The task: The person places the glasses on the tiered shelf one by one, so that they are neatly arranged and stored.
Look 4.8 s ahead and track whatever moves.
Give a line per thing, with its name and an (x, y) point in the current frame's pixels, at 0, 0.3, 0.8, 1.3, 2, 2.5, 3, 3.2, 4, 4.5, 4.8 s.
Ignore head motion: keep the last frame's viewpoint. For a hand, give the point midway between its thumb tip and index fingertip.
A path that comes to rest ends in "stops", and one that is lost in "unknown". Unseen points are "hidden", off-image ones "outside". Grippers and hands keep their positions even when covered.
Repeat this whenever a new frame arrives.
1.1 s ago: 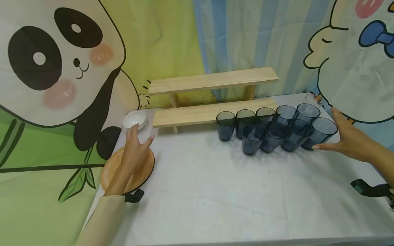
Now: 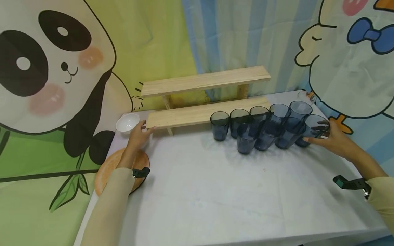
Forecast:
smoky blue glass tumbler: (312, 131) (312, 131) (312, 131) (313, 132) (325, 121) (327, 103) (290, 92) (277, 89) (246, 80) (231, 76) (219, 74)
right hand: (313, 129) (309, 133) (308, 134) (309, 135) (322, 126) (323, 108) (288, 97) (274, 94) (242, 81) (228, 78) (216, 79)

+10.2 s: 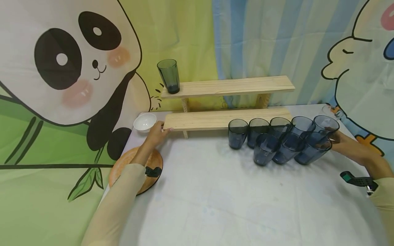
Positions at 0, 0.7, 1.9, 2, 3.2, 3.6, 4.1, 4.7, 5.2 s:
smoky blue glass tumbler: (321, 131) (322, 130) (322, 130) (323, 129) (334, 98) (314, 90) (276, 82) (233, 72) (211, 70)

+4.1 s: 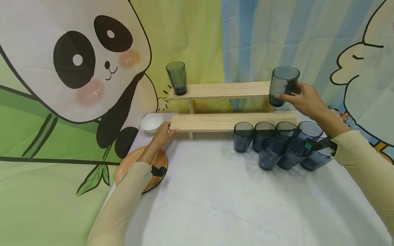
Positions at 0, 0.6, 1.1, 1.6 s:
smoky blue glass tumbler: (283, 86) (240, 76) (218, 73) (204, 73)
right hand: (280, 87) (237, 78) (215, 74) (203, 74)

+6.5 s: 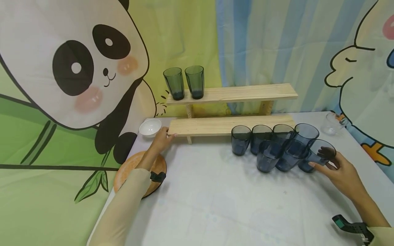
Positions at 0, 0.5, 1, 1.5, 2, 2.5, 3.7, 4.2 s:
smoky blue glass tumbler: (317, 156) (320, 157) (323, 158) (330, 153) (339, 116) (290, 94) (224, 77) (219, 79)
right hand: (316, 156) (317, 157) (319, 158) (332, 152) (340, 114) (289, 94) (225, 71) (219, 75)

